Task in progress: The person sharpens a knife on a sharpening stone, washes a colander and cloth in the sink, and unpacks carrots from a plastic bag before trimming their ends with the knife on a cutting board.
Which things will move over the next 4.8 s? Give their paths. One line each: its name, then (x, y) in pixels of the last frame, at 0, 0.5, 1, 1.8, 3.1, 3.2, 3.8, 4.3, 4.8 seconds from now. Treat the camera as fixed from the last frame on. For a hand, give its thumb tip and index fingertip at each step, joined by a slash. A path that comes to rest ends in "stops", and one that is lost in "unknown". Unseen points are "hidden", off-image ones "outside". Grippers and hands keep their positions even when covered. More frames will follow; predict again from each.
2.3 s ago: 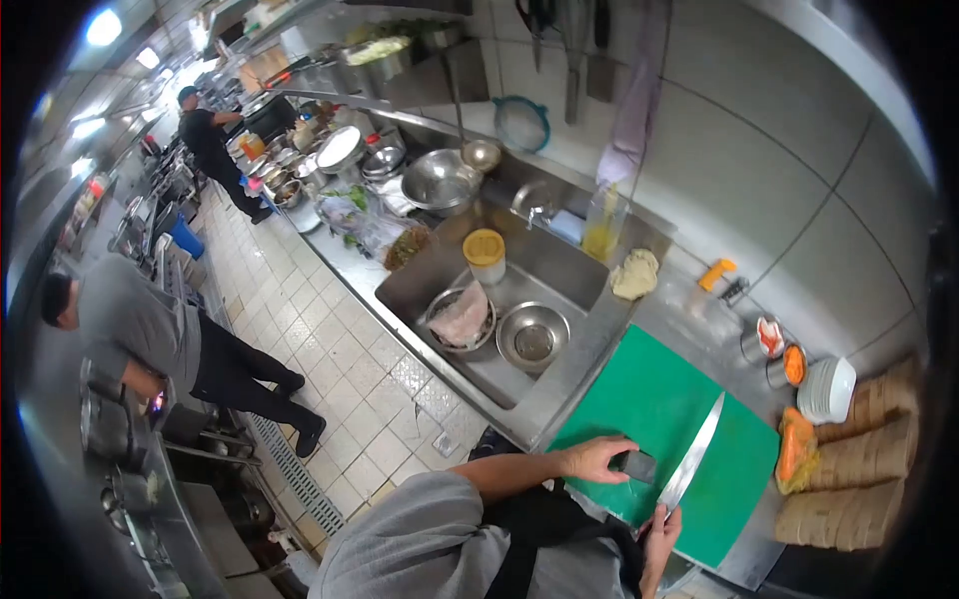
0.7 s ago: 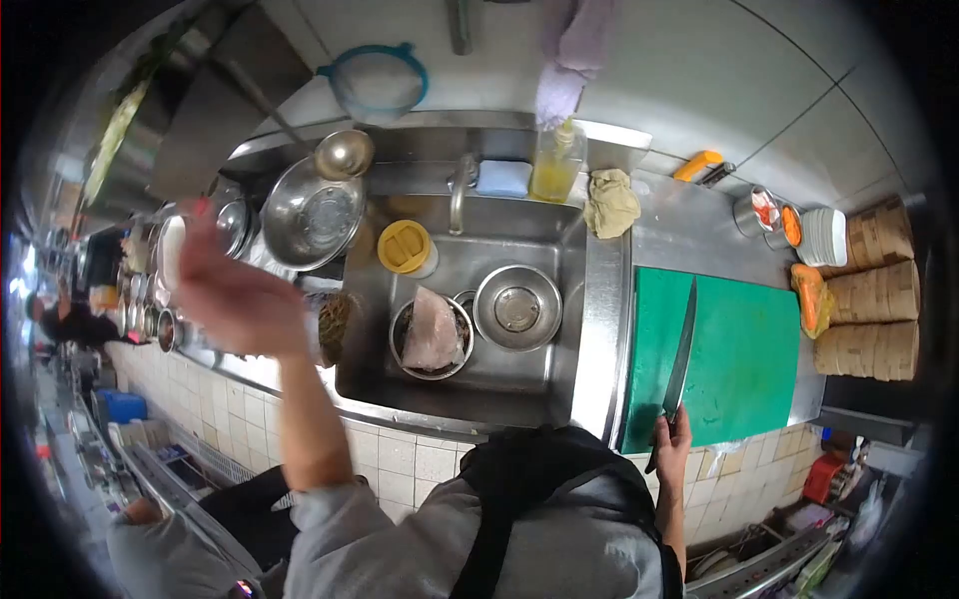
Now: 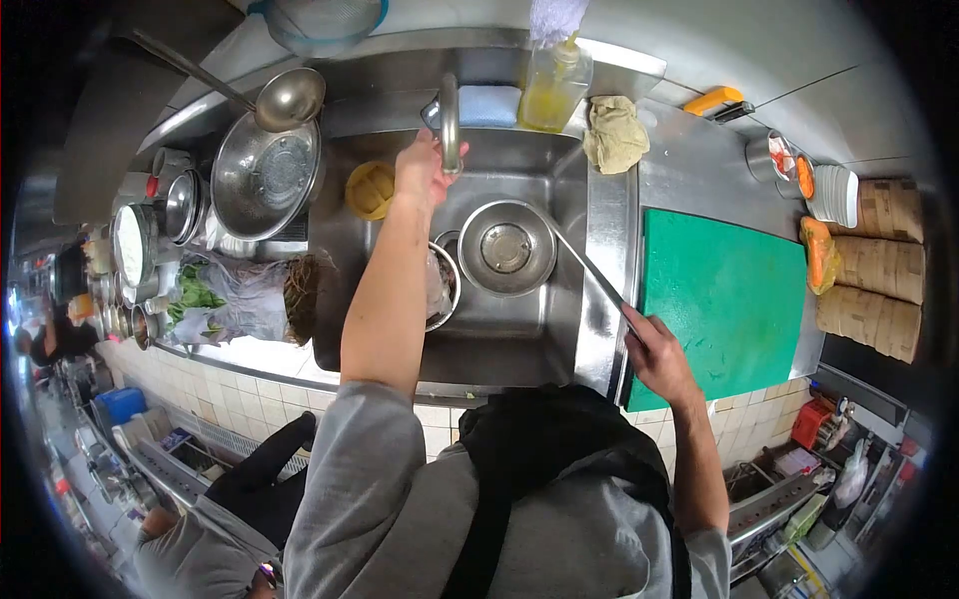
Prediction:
large chef's knife with black handle: (598, 279) (416, 213) (527, 234) (683, 245) (691, 242) stops
curved steel faucet: (450, 123) (442, 129) (442, 129) (400, 145) (431, 120) stops
perforated steel colander: (506, 247) (506, 247) (506, 247) (506, 247) (527, 319) (519, 371) (560, 357) (675, 326) (678, 311)
pale yellow cloth: (616, 133) (616, 133) (616, 133) (616, 133) (616, 133) (616, 133) (616, 133) (616, 133) (701, 208)
left hand: (432, 131)/(448, 134) (459, 207)/(469, 212) (444, 188)/(441, 190) (429, 140)/(431, 157) (470, 347)/(478, 311) (471, 372)/(499, 354) (486, 361)/(486, 322) (648, 179)/(641, 133) (693, 238)/(703, 198)
right hand: (633, 340)/(630, 305) (512, 246)/(479, 220) (600, 288)/(579, 257) (684, 322)/(692, 294) (682, 399)/(690, 382) (678, 406)/(684, 390) (668, 364)/(678, 337) (698, 366)/(693, 350) (692, 362)/(694, 340)

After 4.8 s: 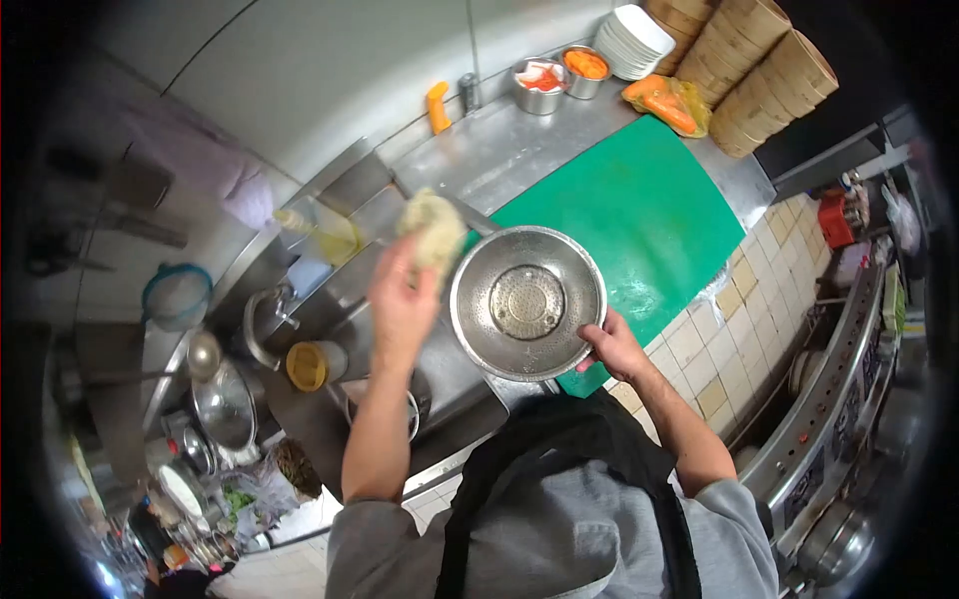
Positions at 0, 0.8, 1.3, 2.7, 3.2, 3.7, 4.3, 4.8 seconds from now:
perforated steel colander: (527, 302) (414, 342) (340, 377) (385, 389) (348, 421) (380, 395) (572, 328) (686, 262)
pale yellow cloth: (432, 234) (426, 314) (412, 373) (390, 338) (468, 343) (384, 207) stops
left hand: (436, 265)/(417, 230) (376, 381)/(351, 350) (300, 407)/(285, 373) (345, 428)/(333, 395) (320, 456)/(322, 437) (337, 440)/(347, 419) (516, 362)/(510, 337) (653, 256)/(641, 249)
right hand: (580, 330)/(576, 305) (465, 353)/(444, 298) (424, 390)/(393, 381) (378, 365)/(340, 336) (445, 363)/(423, 351) (476, 317)/(459, 285) (663, 352)/(656, 341) (741, 357)/(735, 352)

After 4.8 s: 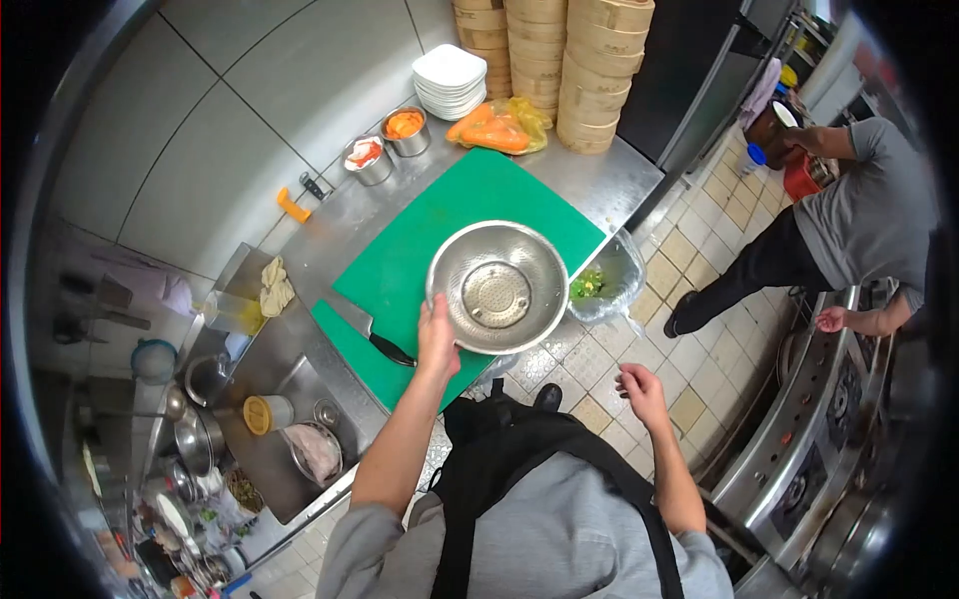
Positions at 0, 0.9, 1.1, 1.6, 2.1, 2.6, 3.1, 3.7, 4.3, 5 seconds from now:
large chef's knife with black handle: (357, 319) (357, 319) (357, 319) (357, 319) (357, 319) (357, 319) (390, 339) (501, 225) (533, 250) (463, 271)
perforated steel colander: (498, 288) (550, 197) stops
yellow plastic bag of carrots: (499, 127) (506, 129) (508, 129) (504, 126) (430, 148) (431, 236) (431, 236) (431, 236) (441, 237) (383, 281)
left hand: (436, 293)/(441, 287) (483, 108)/(469, 99) (479, 104)/(476, 105) (477, 106)/(472, 109) (391, 131)/(396, 130) (387, 297)/(357, 284) (429, 362)/(426, 357) (513, 334)/(517, 307) (411, 251)/(415, 248) (379, 231)/(372, 232)
right hand: (622, 374)/(617, 369) (636, 369)/(632, 367) (626, 380)/(623, 379) (629, 374)/(627, 371) (628, 362)/(625, 361) (628, 346)/(624, 345) (632, 339)/(626, 338) (493, 299)/(484, 283) (534, 330)/(536, 315) (479, 309)/(480, 300)

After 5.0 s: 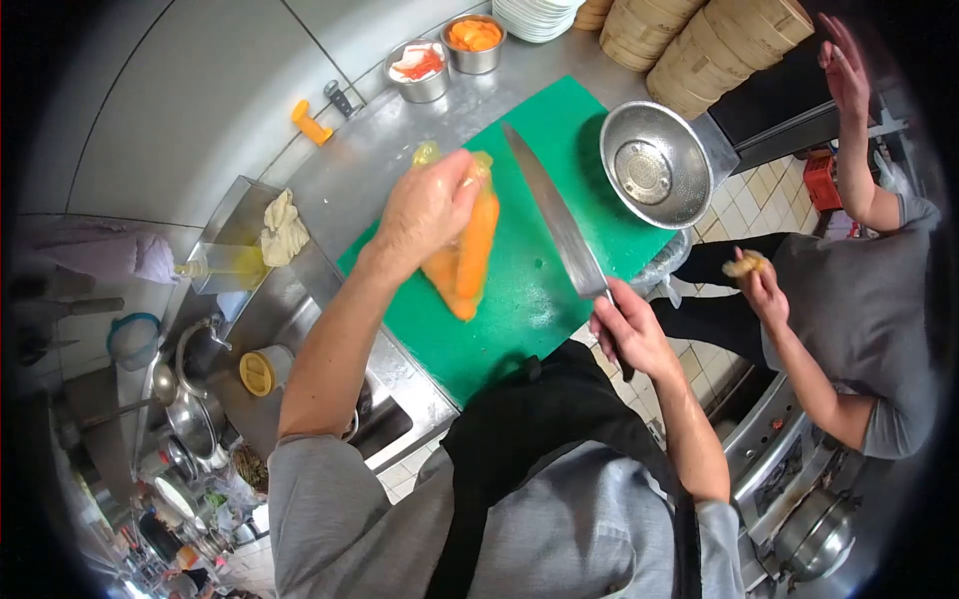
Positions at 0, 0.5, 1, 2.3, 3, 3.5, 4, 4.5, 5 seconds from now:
large chef's knife with black handle: (566, 240) (533, 240) (491, 270) (572, 294) (593, 287) stops
yellow plastic bag of carrots: (465, 243) (456, 214) (460, 227) (376, 205) (387, 192) (383, 184) (417, 170) (418, 174) (415, 164)
left hand: (478, 180)/(463, 178) (440, 142)/(430, 133) (470, 160)/(465, 152) (417, 212)/(405, 217) (427, 202)/(434, 174) (467, 196)/(455, 181) (467, 179)/(473, 174) (480, 191)/(472, 180) (471, 173)/(475, 167)
right hand: (601, 300)/(589, 282) (573, 311)/(565, 290) (550, 321)/(549, 305) (607, 361)/(607, 353) (615, 357)/(613, 339) (609, 356)/(609, 343) (608, 353)/(610, 338) (605, 358)/(610, 350) (607, 355)/(610, 349)

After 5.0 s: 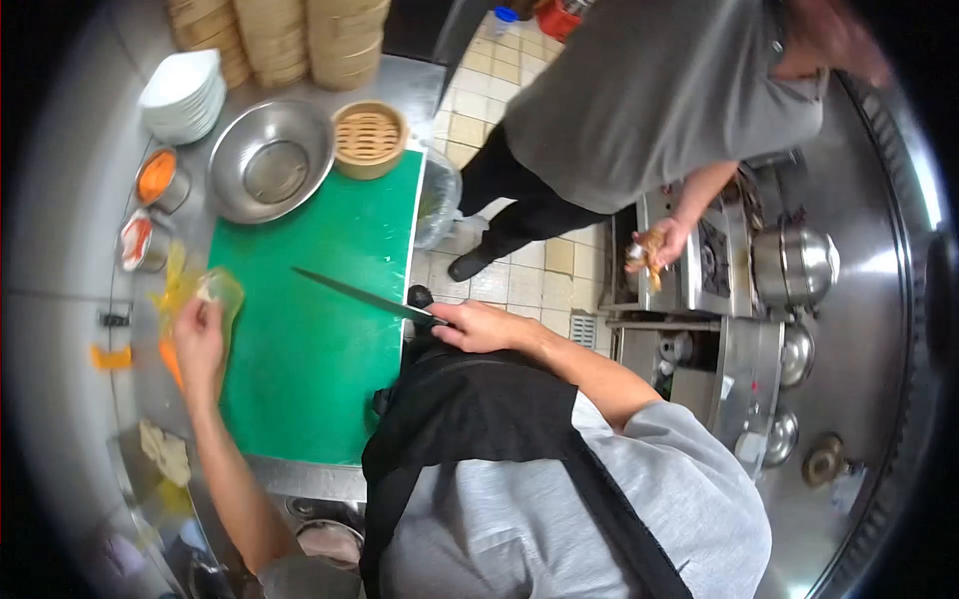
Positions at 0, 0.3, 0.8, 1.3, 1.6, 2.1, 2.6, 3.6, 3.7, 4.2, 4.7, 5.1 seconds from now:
large chef's knife with black handle: (370, 298) (373, 299) (369, 299) (369, 297) (375, 297) (369, 297) (381, 300) (377, 309) (373, 309) (369, 309) (369, 305) (351, 296)
yellow plastic bag of carrots: (195, 317) (193, 314) (191, 304) (210, 314) (210, 314) (210, 314) (210, 314) (192, 333) (179, 336) (173, 338) stops
large carrot: hidden hidden hidden (221, 358) (231, 366) (224, 365) (231, 395) (305, 372) stops
left hand: (216, 300)/(218, 291) (220, 312)/(212, 307) (224, 320)/(209, 289) (219, 385)/(200, 359) (233, 389)/(213, 368) (234, 392)/(201, 373) (245, 424)/(216, 411) (210, 366)/(205, 360) (194, 367)/(195, 369) unknown
right hand: (439, 333)/(439, 324) (441, 335)/(436, 325) (438, 335)/(435, 324) (440, 335)/(432, 322) (442, 333)/(441, 322) (438, 333)/(432, 318) (444, 335)/(446, 326) (444, 335)/(452, 328) (443, 340)/(451, 332) (437, 338)/(442, 328) (439, 326)/(439, 317) (416, 304)/(410, 299)

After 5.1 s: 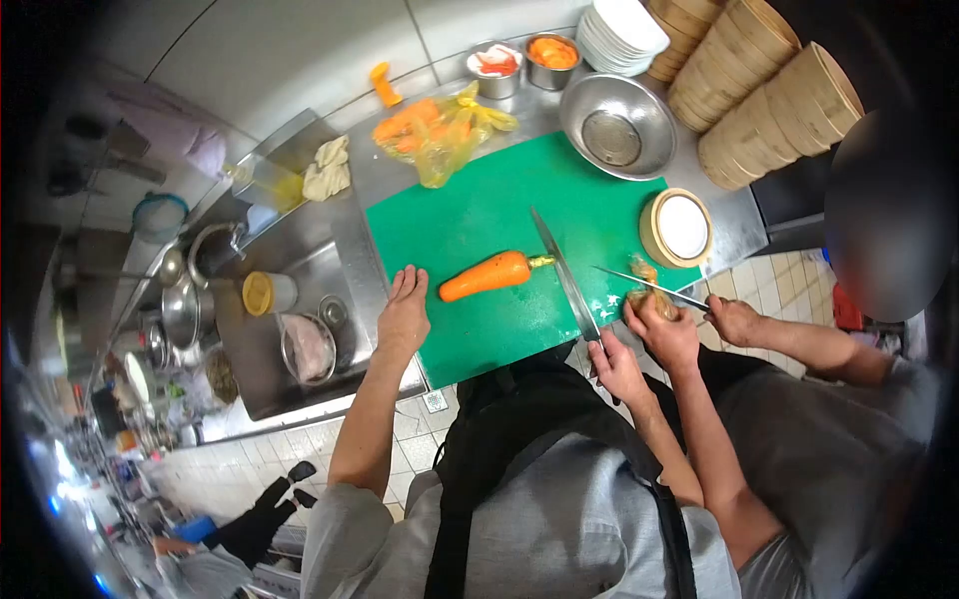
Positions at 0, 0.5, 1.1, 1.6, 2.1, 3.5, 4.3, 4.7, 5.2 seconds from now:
large chef's knife with black handle: (569, 286) (562, 286) (560, 302) (557, 293) (535, 289) (517, 227) (516, 281) (517, 281) (518, 257)
large carrot: (487, 276) (487, 276) (476, 262) (483, 264) (488, 261) (496, 262) (466, 273) (467, 273) (464, 244)
left hand: (415, 302)/(420, 272) (427, 290)/(426, 265) (472, 282)/(482, 238) (491, 277)/(495, 242) (497, 275)/(500, 244) (499, 278)/(506, 236) (454, 293)/(455, 258) (455, 289)/(457, 254) (457, 267)/(452, 230)
right hand: (592, 345)/(591, 337) (574, 337)/(580, 343) (558, 357)/(566, 361) (553, 359)/(563, 358) (539, 362)/(548, 360) (527, 296)/(536, 287) (524, 349)/(534, 345) (522, 348)/(530, 343) (522, 319)/(534, 313)

